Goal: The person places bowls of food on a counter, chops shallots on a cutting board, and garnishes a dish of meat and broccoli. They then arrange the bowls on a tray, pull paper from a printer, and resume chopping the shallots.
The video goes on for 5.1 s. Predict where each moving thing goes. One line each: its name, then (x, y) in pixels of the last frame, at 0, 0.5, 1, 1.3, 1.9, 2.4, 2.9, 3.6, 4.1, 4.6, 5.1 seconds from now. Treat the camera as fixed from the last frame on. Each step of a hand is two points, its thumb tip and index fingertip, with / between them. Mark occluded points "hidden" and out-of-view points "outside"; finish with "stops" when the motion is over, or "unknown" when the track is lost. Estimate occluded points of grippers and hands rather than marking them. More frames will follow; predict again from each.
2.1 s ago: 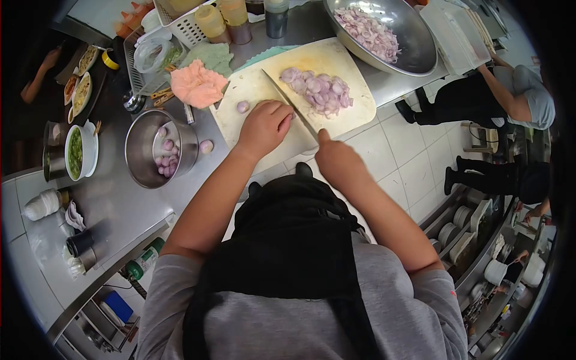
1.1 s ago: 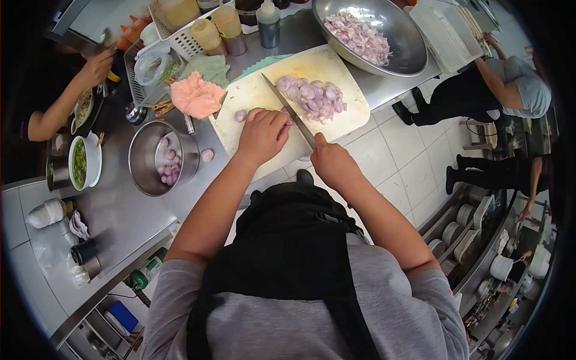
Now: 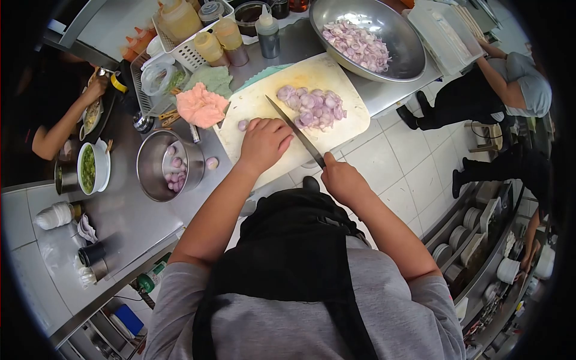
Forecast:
chef's knife with yellow handle: (299, 134) (302, 135) (301, 141) (304, 144) (297, 141) (292, 138) (303, 137) (306, 149) (301, 142) (291, 136) (298, 134)
peeled shallot piece: hidden hidden (261, 120) (261, 120) (261, 120) (261, 120) (262, 118) (283, 133) (282, 132) (282, 132) hidden
left hand: (290, 136)/(288, 130) (285, 133)/(283, 130) (284, 139)/(284, 135) (285, 136)/(286, 131) (283, 136)/(283, 134) (282, 138)/(283, 135) (262, 125)/(263, 112) (282, 134)/(281, 128) stops
right hand: (327, 171)/(331, 165) (329, 175)/(334, 170) (330, 181)/(333, 174) (337, 180)/(339, 173) (324, 180)/(328, 173) (317, 179)/(322, 173) (327, 176)/(333, 172) (339, 189)/(343, 182) (332, 182)/(336, 175) (328, 180)/(331, 173) (328, 172)/(330, 162)

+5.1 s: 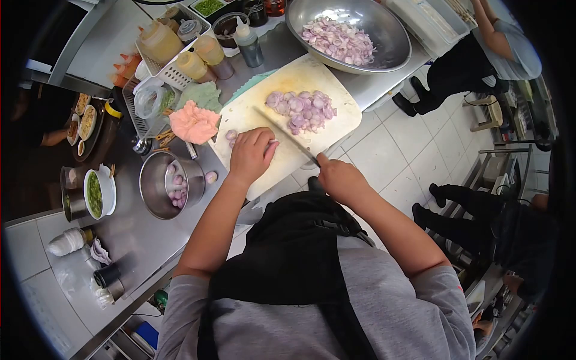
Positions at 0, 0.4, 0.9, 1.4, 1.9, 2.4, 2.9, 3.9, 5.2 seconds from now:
chef's knife with yellow handle: (290, 139) (284, 143) (284, 144) (284, 149) (285, 151) (287, 154) (287, 155) (300, 114) (300, 78)
white square bowl of orange glazed meat: hidden hidden hidden hidden (429, 57) (429, 57) (429, 57) (429, 57) (453, 64)
left hand: (275, 140)/(274, 134) (269, 148)/(274, 142) (266, 148)/(275, 141) (265, 149)/(273, 142) (266, 148)/(273, 143) (267, 149)/(273, 143) (267, 149)/(271, 143) (264, 144)/(268, 135) (375, 97)/(379, 83)
right hand: (324, 173)/(325, 163) (323, 185)/(305, 151) (328, 187)/(304, 155) (329, 192)/(303, 160) (328, 196)/(303, 163) (327, 197)/(304, 165) (329, 202)/(306, 168) (343, 154)/(326, 120) (455, 77)/(448, 76)

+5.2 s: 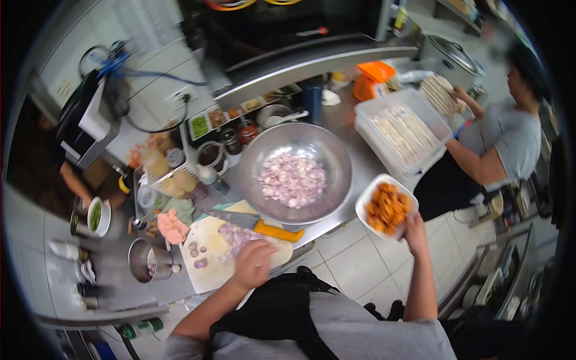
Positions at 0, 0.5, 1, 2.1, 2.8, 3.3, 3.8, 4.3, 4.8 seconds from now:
white square bowl of orange glazed meat: (387, 208) (164, 262) (126, 244) (116, 189) (113, 205) (102, 291) outside (104, 359) (91, 323)
small metal garnish spoon: hidden hidden hidden (226, 120) (171, 121) hidden hidden hidden hidden
pink cloth: (172, 226) (172, 226) (172, 226) (172, 226) (172, 226) (172, 226) (172, 226) (191, 212) (180, 220)
left hand: (271, 255)/(274, 245) (185, 248)/(212, 238) (135, 277)/(150, 260) (143, 213)/(161, 200) (146, 219)/(165, 203) (137, 295)/(154, 273) outside/(136, 351) outside/(124, 351) (108, 329)/(113, 318)
right hand: (407, 210)/(401, 209) (241, 210)/(243, 203) (243, 107)/(246, 103) (220, 106)/(223, 110) (187, 119)/(189, 121) (223, 97)/(232, 95) (157, 222)/(164, 216) (190, 206)/(193, 203) (182, 214)/(187, 213)

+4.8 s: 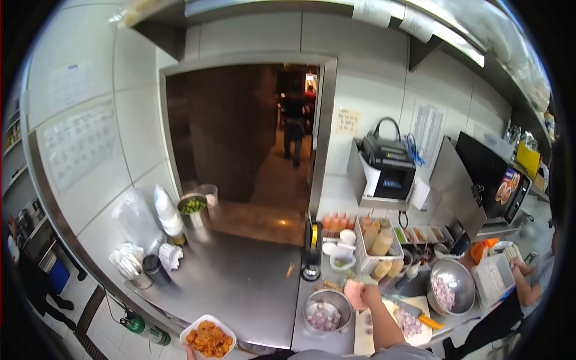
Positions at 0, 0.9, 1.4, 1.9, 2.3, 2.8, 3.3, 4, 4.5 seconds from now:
white square bowl of orange glazed meat: (209, 338) (215, 288) (203, 287) (203, 287) (203, 287) (227, 294) (237, 241) stops
wooden clothespin: (290, 270) (290, 270) (263, 277) (235, 282) (244, 281) (246, 275) (233, 221) stops
left hand: (186, 342)/(200, 334) (212, 296)/(218, 295) (206, 295)/(211, 291) (231, 291)/(232, 280) (223, 282)/(221, 273) (217, 284)/(220, 286) (224, 241)/(225, 242) (347, 349)/(353, 346) (382, 325)/(387, 317)
right hand: (361, 290)/(362, 290) (293, 261)/(297, 262) (263, 274)/(267, 271) (238, 282)/(242, 280) (248, 278)/(252, 279) (253, 291)/(273, 273) (273, 348)/(288, 343) (422, 323)/(423, 316) (428, 323)/(428, 313)

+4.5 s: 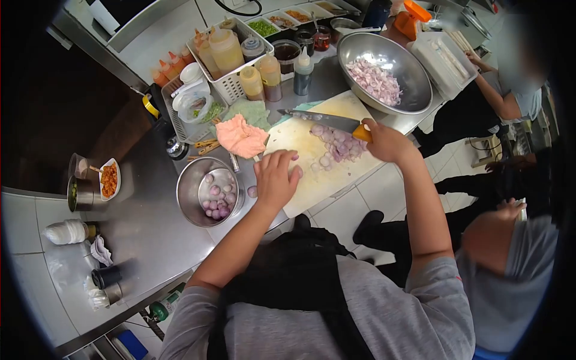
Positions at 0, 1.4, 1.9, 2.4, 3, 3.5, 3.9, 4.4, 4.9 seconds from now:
chef's knife with yellow handle: (335, 121) (318, 165) (321, 171) (317, 169) (319, 171) (318, 171) (323, 181) (324, 172) (321, 180)
left hand: (296, 167)/(296, 153) (310, 170)/(312, 164) (310, 169)/(312, 164) (309, 169)/(311, 163) (307, 171)/(310, 165) (308, 171)/(311, 165) (300, 179)/(302, 166) (305, 178)/(304, 168) (304, 174)/(309, 166)
right hand: (373, 138)/(365, 121) (341, 201)/(347, 194) (344, 211)/(351, 207) (338, 207)/(344, 202) (335, 207)/(342, 202) (336, 207)/(342, 202) (343, 217)/(349, 213) (343, 211)/(348, 200) (355, 227)/(342, 193)

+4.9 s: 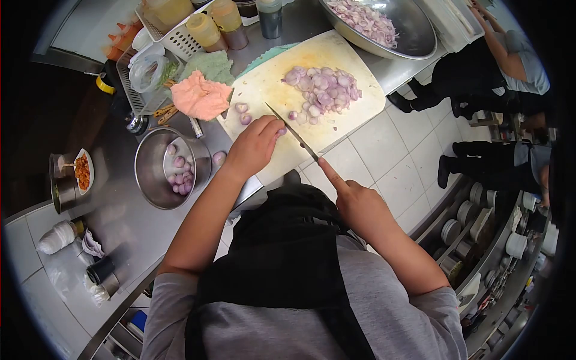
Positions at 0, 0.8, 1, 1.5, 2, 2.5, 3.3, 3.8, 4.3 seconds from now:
chef's knife with yellow handle: (299, 139) (296, 135) (287, 128) (282, 127) (280, 126) (280, 126) (299, 122) (293, 128) (296, 129)
right hand: (343, 197)/(325, 156) (339, 190)/(317, 146) (326, 185)/(310, 144) (318, 184)/(300, 143) (315, 184)/(300, 143) (311, 182)/(298, 139) (331, 176)/(318, 135) (328, 182)/(314, 142) (335, 188)/(320, 148)

